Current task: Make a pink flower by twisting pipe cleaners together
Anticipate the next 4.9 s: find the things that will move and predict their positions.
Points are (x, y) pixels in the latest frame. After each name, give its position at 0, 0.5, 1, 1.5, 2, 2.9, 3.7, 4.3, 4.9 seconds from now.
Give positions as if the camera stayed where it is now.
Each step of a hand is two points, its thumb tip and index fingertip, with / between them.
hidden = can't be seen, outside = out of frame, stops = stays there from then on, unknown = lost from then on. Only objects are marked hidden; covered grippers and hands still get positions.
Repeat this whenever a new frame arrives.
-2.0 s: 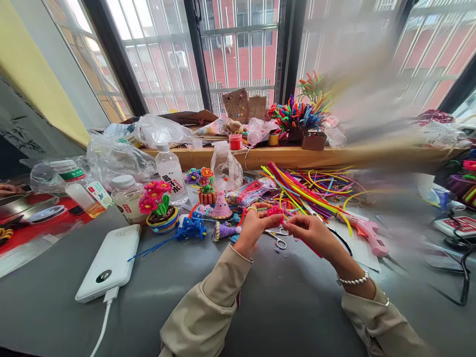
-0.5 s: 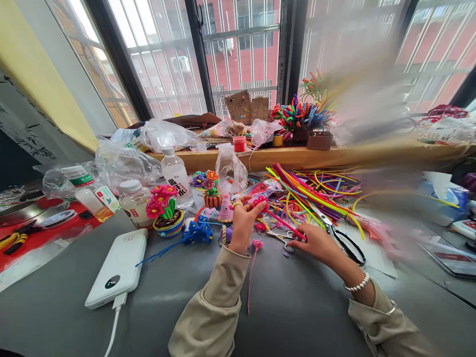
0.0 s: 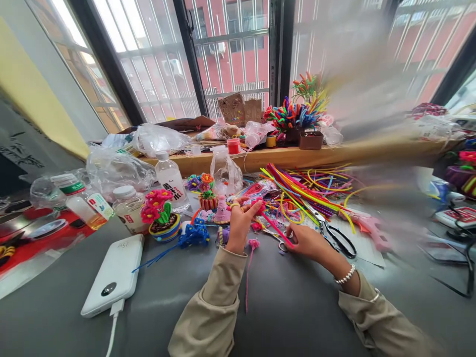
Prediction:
hot pink pipe cleaner flower: (257, 206) (258, 208) (262, 207) (266, 209) (269, 212) (269, 213) (272, 216) stops
small silver scissors: (281, 240) (286, 235) (287, 221) (285, 228) (283, 226) (289, 227) (289, 227) (289, 227) (294, 226)
left hand: (262, 203)/(249, 200) (262, 203)/(249, 200) (269, 207)/(253, 200) (270, 208)/(259, 198) (274, 211)/(262, 200) (275, 212)/(259, 199) (278, 219)/(265, 204) stops
right hand: (288, 245)/(288, 239) (289, 244)/(292, 240) (284, 228)/(289, 229) (279, 236)/(288, 237) (277, 236)/(287, 239) (282, 235)/(296, 238) (287, 243)/(302, 242) (289, 244)/(305, 242) (291, 235)/(308, 238)

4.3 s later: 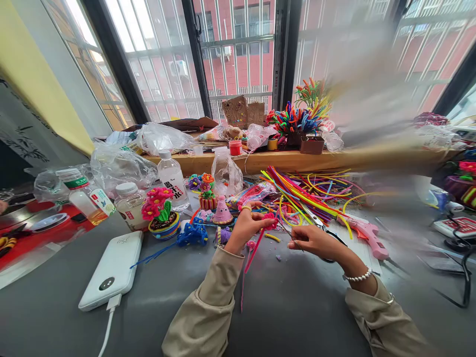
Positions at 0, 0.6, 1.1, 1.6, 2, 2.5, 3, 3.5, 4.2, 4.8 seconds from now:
hot pink pipe cleaner flower: (269, 219) (270, 218) (275, 223) (282, 229) (288, 214) (278, 215) (278, 215) (272, 211) stops
small silver scissors: (287, 229) (291, 229) (294, 217) (302, 217) (311, 207) (300, 211) (300, 212) (300, 211) (280, 227) (281, 227)
left hand: (276, 222)/(263, 206) (276, 219)/(263, 206) (283, 229)/(269, 209) (286, 236)/(277, 212) (290, 224)/(294, 224) (283, 220)/(283, 216) (283, 218)/(282, 215) (275, 212)/(274, 209) stops
right hand: (286, 245)/(302, 245) (288, 237)/(305, 241) (286, 223)/(297, 233) (286, 225)/(291, 231) (300, 211)/(299, 216) (289, 219)/(290, 225) (288, 219)/(297, 231) (288, 218)/(298, 232) (277, 236)/(278, 245) (275, 234)/(283, 246)

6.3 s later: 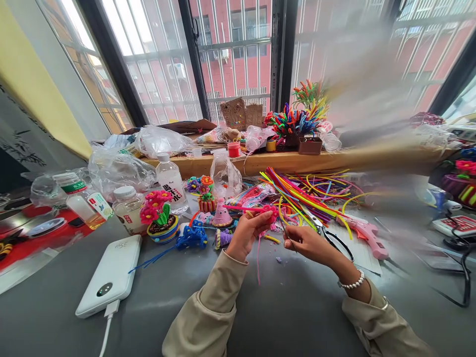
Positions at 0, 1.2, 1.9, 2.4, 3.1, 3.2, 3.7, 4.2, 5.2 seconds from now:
hot pink pipe cleaner flower: (269, 212) (269, 214) (269, 214) (279, 224) (281, 228) (281, 229) (275, 214) stops
small silver scissors: (286, 232) (289, 231) (293, 226) (299, 215) (300, 215) (300, 216) (295, 219) (286, 231) (287, 230)
left hand: (271, 214)/(271, 213) (272, 214)/(273, 213) (273, 214)/(273, 212) (284, 228)/(281, 223) (287, 231)/(273, 221) (287, 232)/(272, 220) (277, 216)/(269, 212) (276, 216)/(267, 212) (277, 218)/(274, 218)
right hand: (279, 243)/(293, 245) (285, 245)/(302, 247) (287, 233)/(300, 242) (288, 224)/(289, 231) (289, 225)/(287, 231) (289, 225)/(286, 230) (293, 227)/(291, 237) (284, 244)/(283, 245) (279, 238)/(295, 247)

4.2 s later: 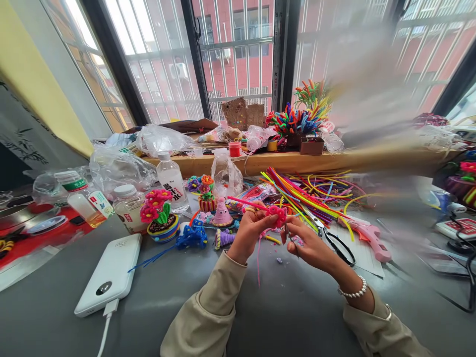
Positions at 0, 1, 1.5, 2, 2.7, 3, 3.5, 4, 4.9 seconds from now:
left hand: (277, 216)/(268, 212) (278, 218)/(275, 219) (273, 223)/(264, 207) (272, 225)/(264, 208) (267, 216)/(258, 199) (270, 217)/(259, 198) (272, 219)/(259, 198) (271, 219)/(258, 198) (268, 215)/(258, 200)
right hand: (285, 245)/(284, 246) (279, 239)/(296, 248) (284, 253)/(294, 256) (284, 250)/(299, 255) (281, 249)/(297, 255) (286, 250)/(294, 256) (281, 252)/(298, 255) (281, 251)/(297, 253) (280, 241)/(288, 250)

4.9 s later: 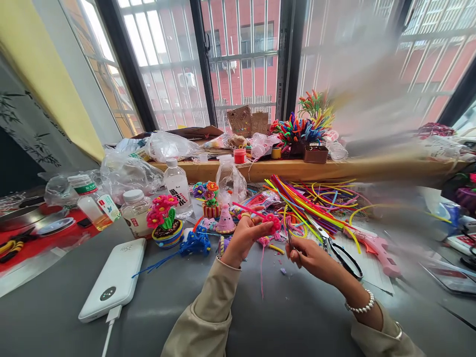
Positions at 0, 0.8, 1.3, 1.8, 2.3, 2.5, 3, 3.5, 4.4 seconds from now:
small silver scissors: (289, 238) (288, 245) (287, 245) (287, 242) (291, 236) (288, 242) (291, 248) stops
left hand: (273, 224)/(263, 208) (278, 228)/(268, 213) (276, 226)/(267, 210) (273, 224)/(264, 209) (276, 225)/(266, 211) (278, 229)/(269, 213) (280, 231)/(272, 216) (280, 232)/(272, 218) (275, 226)/(271, 218)
right hand: (285, 251)/(293, 260) (284, 256)/(290, 263) (280, 253)/(293, 262) (280, 250)/(296, 262) (290, 244)/(290, 253) (288, 251)/(287, 259) (292, 256)/(295, 267) (290, 253)/(301, 267) (284, 255)/(296, 264)

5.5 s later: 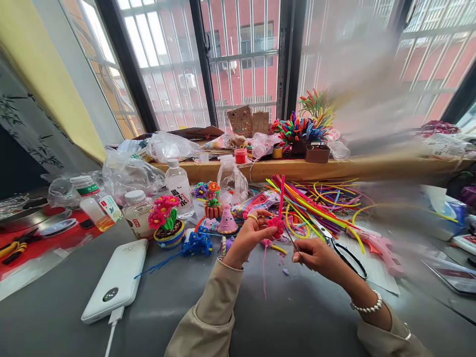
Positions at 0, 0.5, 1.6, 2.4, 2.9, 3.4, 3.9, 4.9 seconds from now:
hot pink pipe cleaner flower: (276, 226) (275, 222) (274, 224) (275, 223) (275, 222) (271, 218) (279, 229) (264, 215)
left hand: (278, 228)/(270, 216) (276, 224)/(268, 212) (280, 229)/(272, 216) (277, 224)/(270, 219) (277, 224)/(271, 218) (274, 221)/(268, 215) (282, 232)/(277, 230) (269, 217)/(261, 214)
right hand: (286, 255)/(306, 263) (289, 254)/(301, 262) (289, 255)/(307, 263) (290, 260)/(305, 266) (288, 257)/(305, 265) (289, 256)/(304, 265) (301, 264)/(296, 266) (297, 257)/(295, 262)

